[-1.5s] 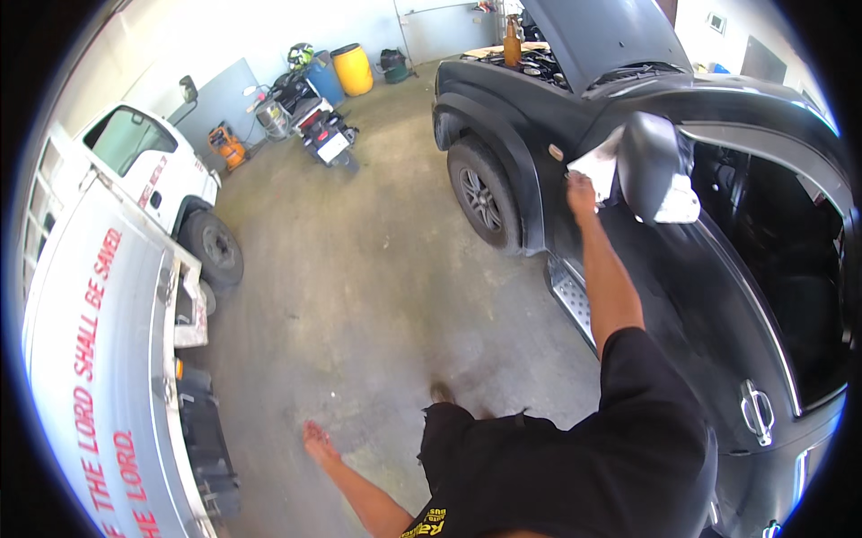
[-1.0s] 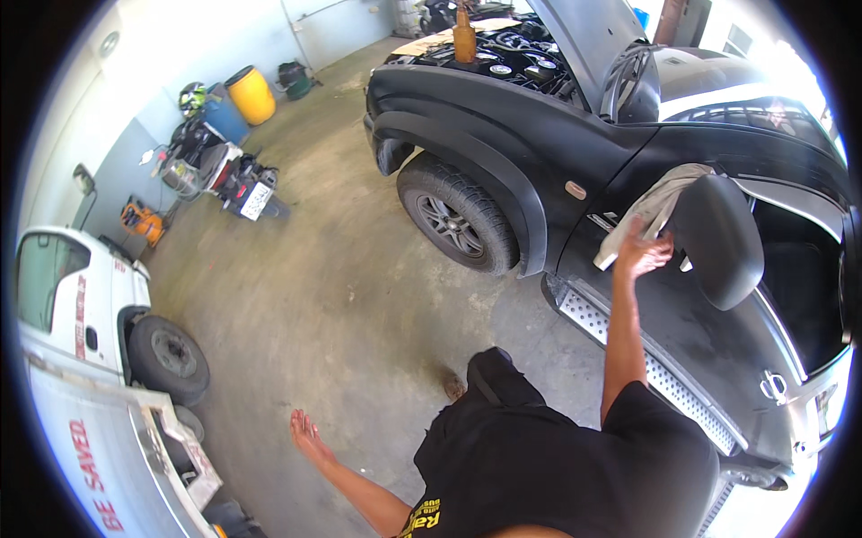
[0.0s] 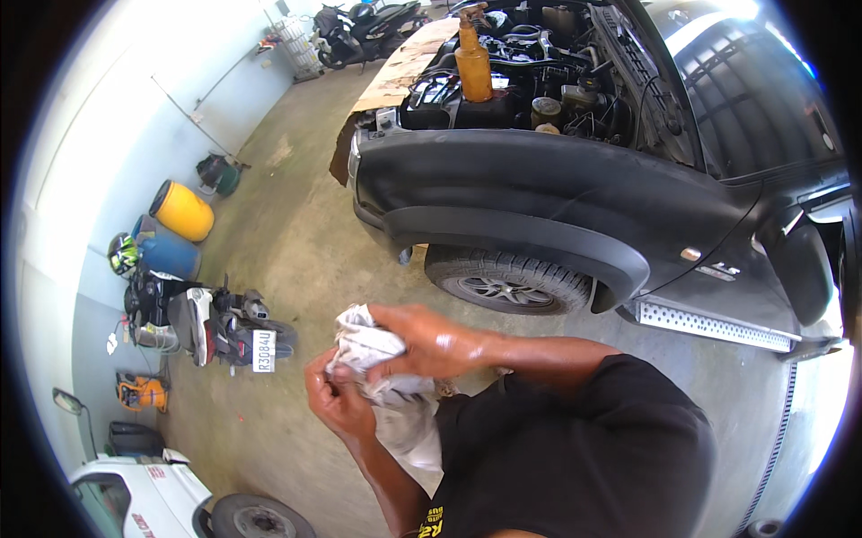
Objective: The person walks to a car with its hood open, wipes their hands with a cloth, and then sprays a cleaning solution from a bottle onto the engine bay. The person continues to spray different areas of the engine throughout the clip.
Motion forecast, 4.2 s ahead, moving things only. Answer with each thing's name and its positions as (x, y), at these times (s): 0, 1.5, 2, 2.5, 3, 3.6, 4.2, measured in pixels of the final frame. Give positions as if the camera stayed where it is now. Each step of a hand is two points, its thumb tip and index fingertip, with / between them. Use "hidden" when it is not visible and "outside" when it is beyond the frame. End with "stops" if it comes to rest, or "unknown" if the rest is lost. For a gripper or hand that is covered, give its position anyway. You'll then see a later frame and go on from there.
white cloth with blue print: (388, 383) (420, 194) (320, 256) (324, 249) (356, 388) (289, 361) (221, 322)
left hand: (336, 362)/(332, 353) (370, 214)/(384, 224) (265, 220)/(293, 219) (227, 245)/(256, 227) (241, 246)/(262, 235) (309, 214)/(314, 215) (252, 292)/(235, 288)
right hand: (368, 382)/(359, 327) (449, 97)/(462, 73) (388, 174)/(395, 177) (373, 231)/(360, 232) (357, 365)/(344, 370) (316, 386)/(297, 381) (292, 408)/(269, 395)

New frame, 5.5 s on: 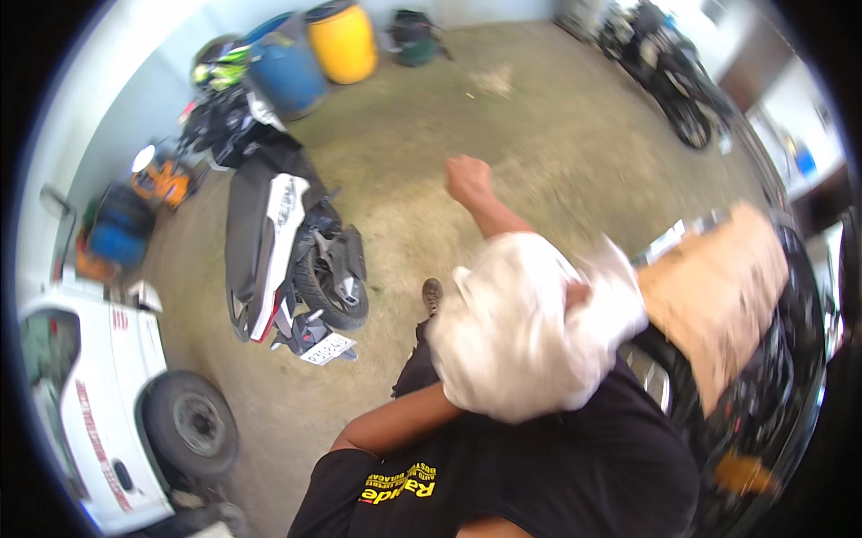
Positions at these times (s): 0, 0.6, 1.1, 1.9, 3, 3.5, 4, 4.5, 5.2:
white cloth with blue print: (525, 327) (381, 125) (464, 46) (290, 20) (264, 64) (307, 69) (325, 109) (249, 198) (261, 209)
white spray bottle with red nozzle and yellow liquid: hidden (238, 53) (238, 53) (238, 53) (238, 53) (234, 55) (253, 41) (285, 59) (289, 110)
left hand: (545, 292)/(529, 249) (354, 86)/(338, 85) (436, 27)/(424, 19) (306, 1)/(294, 5) (255, 38)/(244, 41) (285, 48)/(277, 57) (288, 80)/(281, 91) (239, 150)/(238, 164) (305, 113)/(286, 138)
right hand: (456, 180)/(455, 179) (410, 87)/(397, 79) outside outside (233, 51)/(229, 49) (229, 55)/(228, 55) (246, 38)/(243, 40) (279, 59)/(275, 62) (283, 111)/(286, 112)

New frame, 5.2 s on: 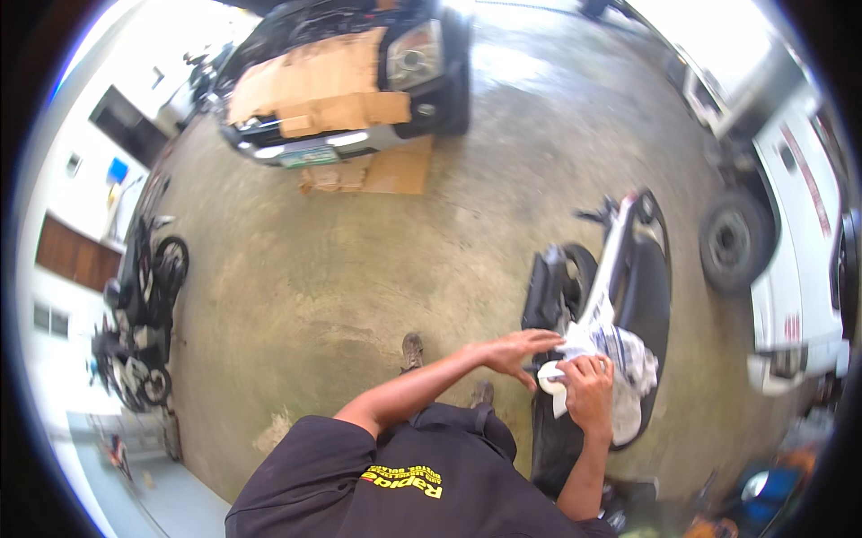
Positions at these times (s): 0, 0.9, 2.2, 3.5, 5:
white spray bottle with red nozzle and yellow liquid: (554, 381) (313, 107) (291, 71) (268, 67) (277, 70)
left hand: (530, 388)/(567, 340) (304, 92)/(291, 79) (268, 84)/(268, 80) (259, 76)/(267, 72) (259, 75)/(264, 71)
right hand: (563, 377)/(560, 368) (295, 120)/(295, 89) (283, 45)/(286, 51) (267, 46)/(271, 51) (276, 47)/(280, 51)

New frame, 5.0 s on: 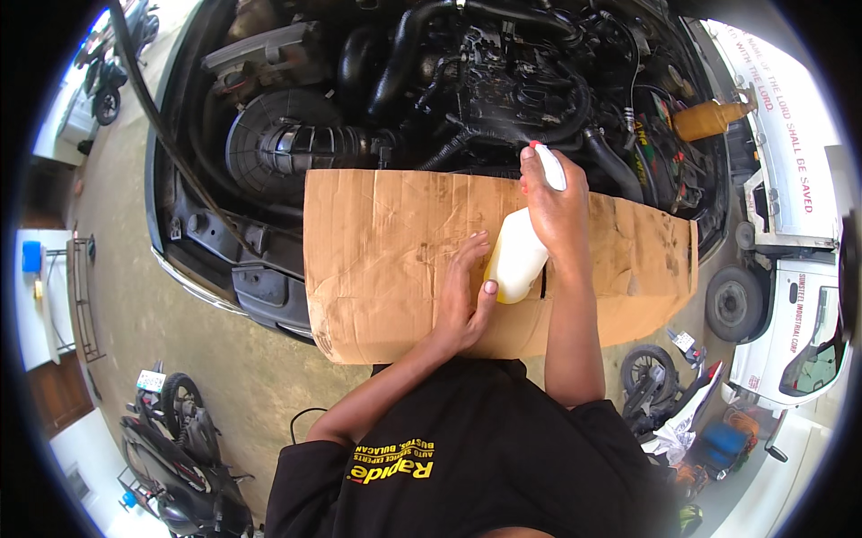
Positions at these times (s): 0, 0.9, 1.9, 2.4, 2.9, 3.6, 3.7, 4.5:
white spray bottle with red nozzle and yellow liquid: (521, 242) (548, 255) (544, 274) (579, 277) (583, 268) (548, 202) (543, 201) (542, 198)
right hand: (528, 148)/(529, 166) (559, 167)/(555, 185) (539, 186)/(539, 192) (593, 198)/(586, 208) (596, 186)/(594, 197) (563, 121)/(564, 125) (556, 119)/(556, 124) (547, 107)/(551, 132)

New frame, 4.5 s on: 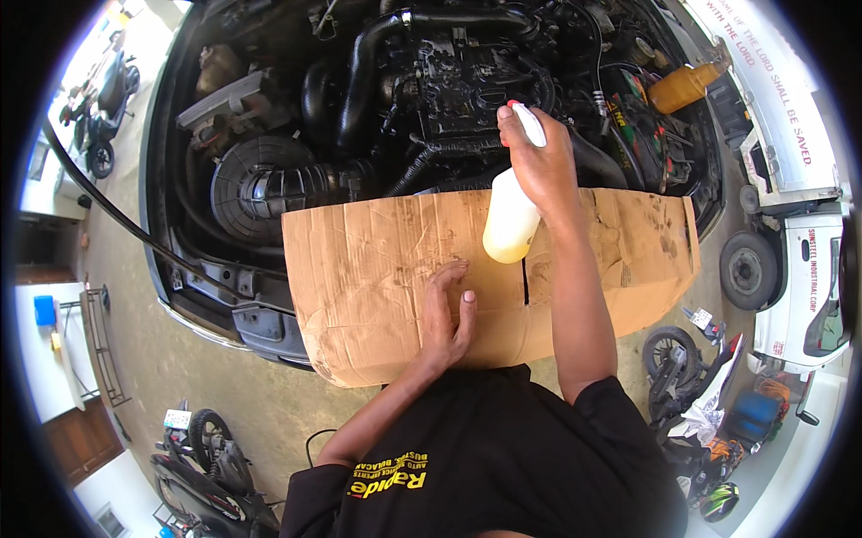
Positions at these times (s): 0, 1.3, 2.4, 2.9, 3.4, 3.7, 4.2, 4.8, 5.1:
white spray bottle with red nozzle and yellow liquid: (513, 204) (606, 217) (618, 231) (629, 211) (635, 205) (603, 156) (553, 86) (542, 63) (530, 56)
left hand: (467, 291)/(460, 268) (440, 273)/(440, 257) (444, 269)/(447, 257) (569, 225)/(566, 213) (651, 192)/(621, 142) (623, 107)/(601, 99) (581, 49)/(565, 49) (576, 32)/(560, 34) (567, 24)/(550, 26)
right hand: (502, 111)/(513, 134) (607, 131)/(599, 144) (630, 158)/(625, 164) (627, 129)/(624, 145) (622, 126)/(619, 131) (655, 108)/(643, 97) (653, 114)/(642, 115) stops

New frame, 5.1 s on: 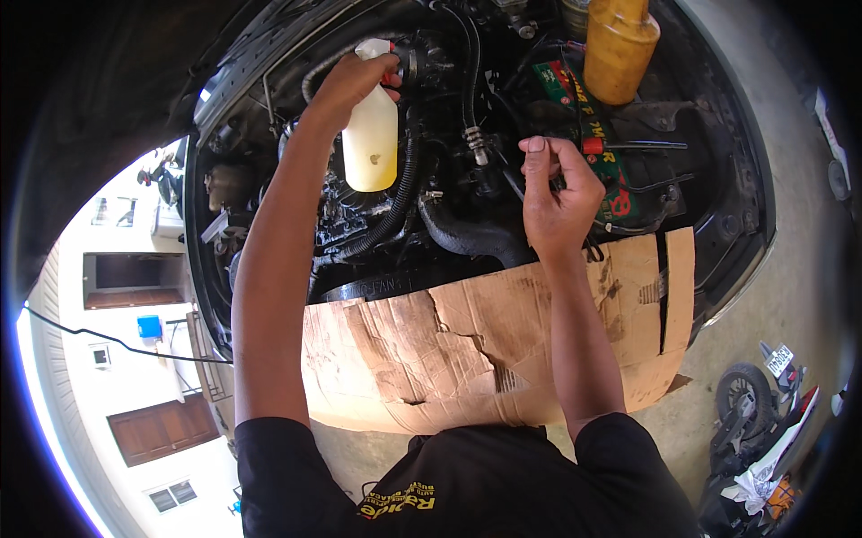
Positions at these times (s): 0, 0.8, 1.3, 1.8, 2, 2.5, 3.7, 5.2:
white spray bottle with red nozzle and yellow liquid: (370, 132) (304, 120) (300, 106) (308, 99) (282, 112) (269, 126) (265, 145) (280, 212)
left hand: (397, 62)/(395, 70) (314, 47)/(315, 62) (326, 32)/(320, 56) (341, 26)/(327, 52) (315, 37)/(299, 65) (292, 51)/(278, 81) (297, 65)/(280, 93) (302, 153)/(296, 155)
right hand: (531, 137)/(527, 143) (529, 147)/(522, 153) (529, 154)/(525, 160) (529, 155)/(525, 161) (529, 157)/(524, 160) (525, 156)/(522, 161) (522, 155)/(520, 160) (519, 151)/(516, 157)

